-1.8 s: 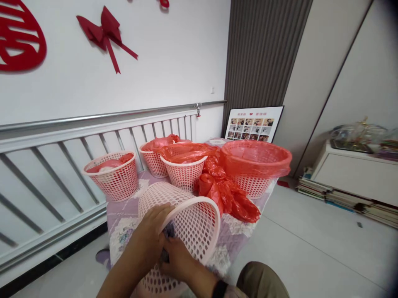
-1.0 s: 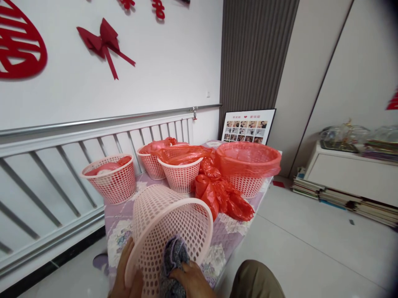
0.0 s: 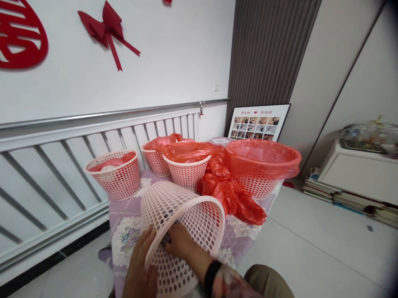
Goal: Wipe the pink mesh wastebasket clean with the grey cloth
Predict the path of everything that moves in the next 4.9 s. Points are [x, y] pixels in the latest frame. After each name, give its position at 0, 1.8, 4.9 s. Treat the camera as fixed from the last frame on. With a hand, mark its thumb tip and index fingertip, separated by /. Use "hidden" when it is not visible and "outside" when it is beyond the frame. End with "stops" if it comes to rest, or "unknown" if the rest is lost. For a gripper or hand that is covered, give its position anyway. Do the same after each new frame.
pink mesh wastebasket: [181, 232] [183, 231] [184, 243]
grey cloth: [168, 235] [178, 224] [183, 242]
left hand: [147, 260]/[154, 231] [151, 260]/[158, 228] [156, 249]/[172, 220]
right hand: [166, 250]/[165, 237] [168, 247]/[166, 232] [175, 272]/[170, 253]

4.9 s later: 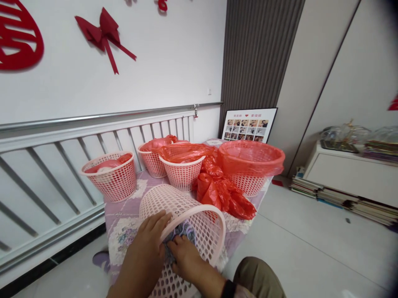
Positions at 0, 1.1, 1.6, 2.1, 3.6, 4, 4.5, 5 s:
pink mesh wastebasket: [181, 236] [169, 235] [171, 227] [174, 227] [174, 223] [176, 226] [175, 223] [176, 222]
grey cloth: [179, 238] [170, 232] [170, 229] [169, 226] [171, 220] [191, 253] hidden hidden
left hand: [155, 242]/[169, 216] [135, 255]/[145, 227] [141, 247]/[153, 218] [147, 240]/[159, 213] [154, 234]/[166, 209] stops
right hand: [172, 267]/[167, 250] [178, 250]/[168, 227] unknown

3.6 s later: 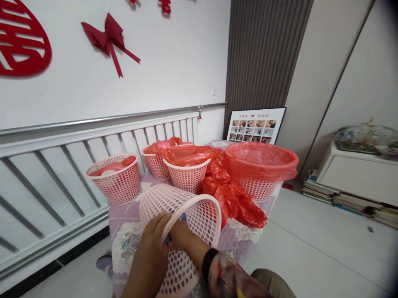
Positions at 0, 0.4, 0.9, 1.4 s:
grey cloth: [175, 227] [197, 264] hidden hidden
right hand: [168, 246]/[163, 230] [202, 295]/[194, 275] unknown

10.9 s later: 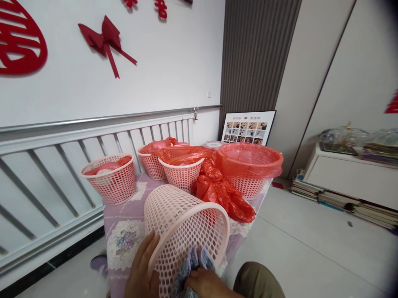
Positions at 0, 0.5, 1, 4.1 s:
pink mesh wastebasket: [184, 237] [183, 234] [184, 234] [170, 217]
grey cloth: hidden hidden [180, 233] [167, 222]
left hand: [151, 262]/[157, 237] [150, 262]/[158, 238] [150, 263]/[157, 238] [145, 230]/[159, 205]

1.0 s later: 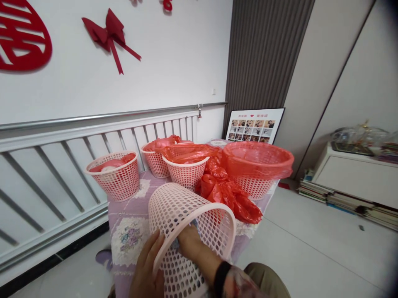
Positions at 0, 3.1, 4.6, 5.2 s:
pink mesh wastebasket: [189, 235] [174, 217] stops
grey cloth: [183, 233] [171, 221] hidden [186, 248]
left hand: [154, 264]/[162, 238] [149, 230]/[163, 205] [148, 233]/[163, 207] [148, 233]/[161, 208]
right hand: [177, 253]/[174, 237] [164, 239]/[159, 226] unknown

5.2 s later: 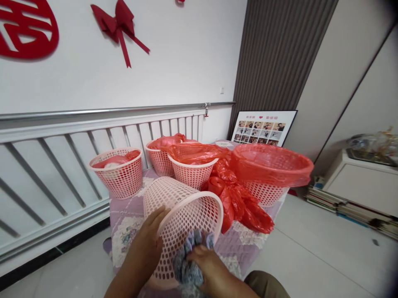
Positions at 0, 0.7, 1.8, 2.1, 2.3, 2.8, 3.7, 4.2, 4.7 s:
pink mesh wastebasket: [183, 225] [183, 225] [182, 228] [181, 225] [181, 225] [182, 229] [176, 229] stops
grey cloth: [192, 255] hidden hidden hidden hidden [172, 248] [166, 232] [164, 223] [161, 255]
left hand: [153, 238]/[167, 211] [154, 239]/[171, 210] [147, 242]/[161, 212] [146, 246]/[161, 213] [147, 246]/[162, 213] [146, 244]/[158, 213] [138, 254]/[149, 221] [135, 257]/[145, 224] [139, 253]/[147, 222]

